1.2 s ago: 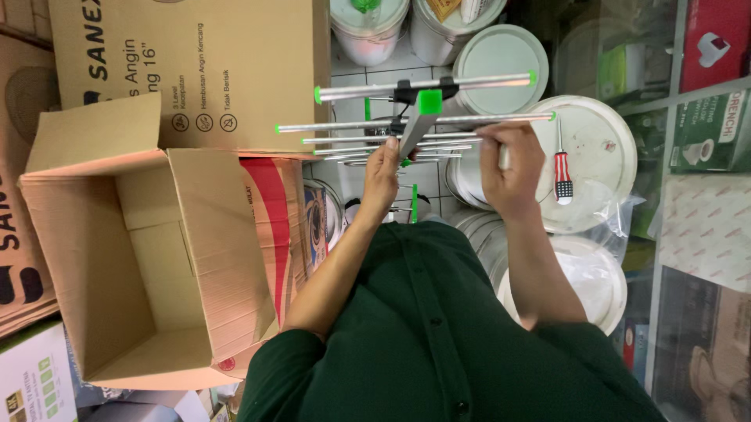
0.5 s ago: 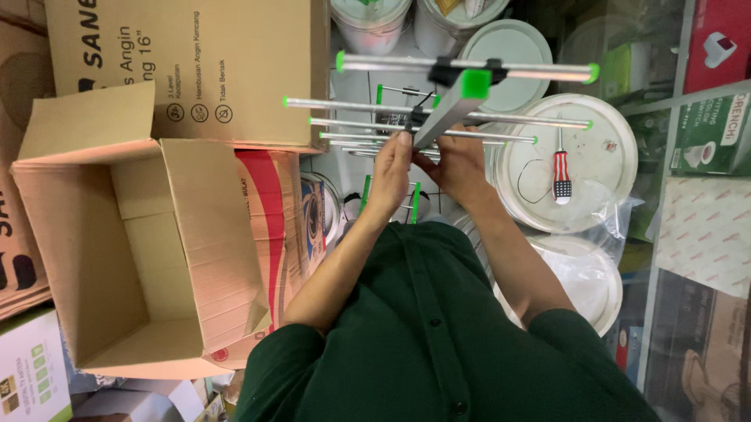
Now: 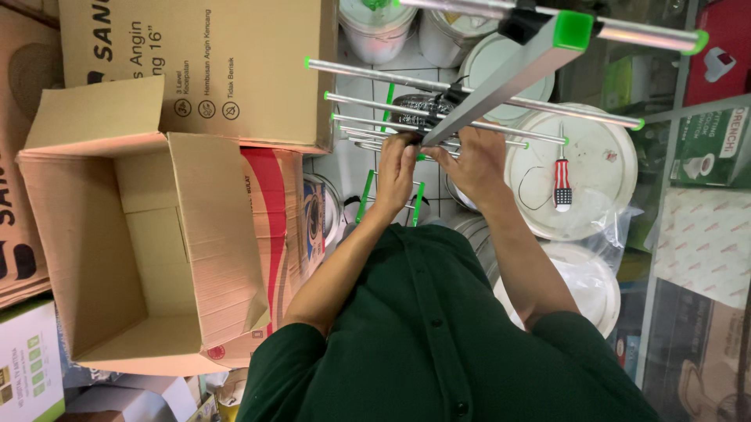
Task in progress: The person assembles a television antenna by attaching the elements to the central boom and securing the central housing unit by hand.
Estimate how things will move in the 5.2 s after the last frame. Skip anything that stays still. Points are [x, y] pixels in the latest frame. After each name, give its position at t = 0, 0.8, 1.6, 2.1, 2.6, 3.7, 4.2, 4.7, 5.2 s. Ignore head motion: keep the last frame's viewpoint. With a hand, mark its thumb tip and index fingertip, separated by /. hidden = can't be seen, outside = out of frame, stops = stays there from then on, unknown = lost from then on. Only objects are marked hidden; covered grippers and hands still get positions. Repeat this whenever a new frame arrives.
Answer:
silver TV antenna with green caps: [427, 134] [411, 141] [417, 148] [415, 149] [415, 151] [423, 155] [423, 151] [420, 105] [417, 99]
left hand: [411, 146]/[417, 141] [391, 152]/[412, 156] [409, 165]/[417, 163] [408, 164]/[415, 164] [412, 165]/[416, 158] [420, 172]/[416, 148] [417, 172]/[419, 163] [407, 116]/[424, 114] [405, 106]/[422, 116]
right hand: [420, 153]/[441, 134] [435, 151]/[439, 139] [419, 127]/[423, 123] [416, 120]/[424, 116] [417, 115]/[433, 119] [434, 132]/[427, 129] [436, 132]/[428, 127] [476, 132]/[476, 114] [478, 116]/[481, 107]

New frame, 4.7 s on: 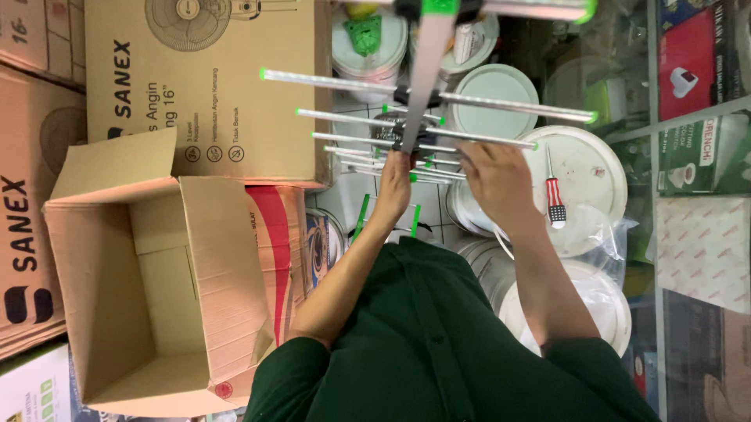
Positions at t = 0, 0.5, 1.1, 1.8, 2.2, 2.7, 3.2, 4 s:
left hand: [398, 153]/[414, 151] [395, 145]/[412, 153] [389, 138]/[404, 149] [387, 140]/[403, 151] [388, 174]/[375, 160] [391, 154]/[411, 156] [385, 149]/[408, 156] [382, 145]/[404, 149]
right hand: [460, 164]/[459, 149] [461, 151]/[462, 142] [485, 143]/[500, 132] [423, 164]/[429, 151] [427, 158]/[430, 152] [429, 156]/[432, 151] [457, 154]/[460, 141] [452, 170]/[458, 159]

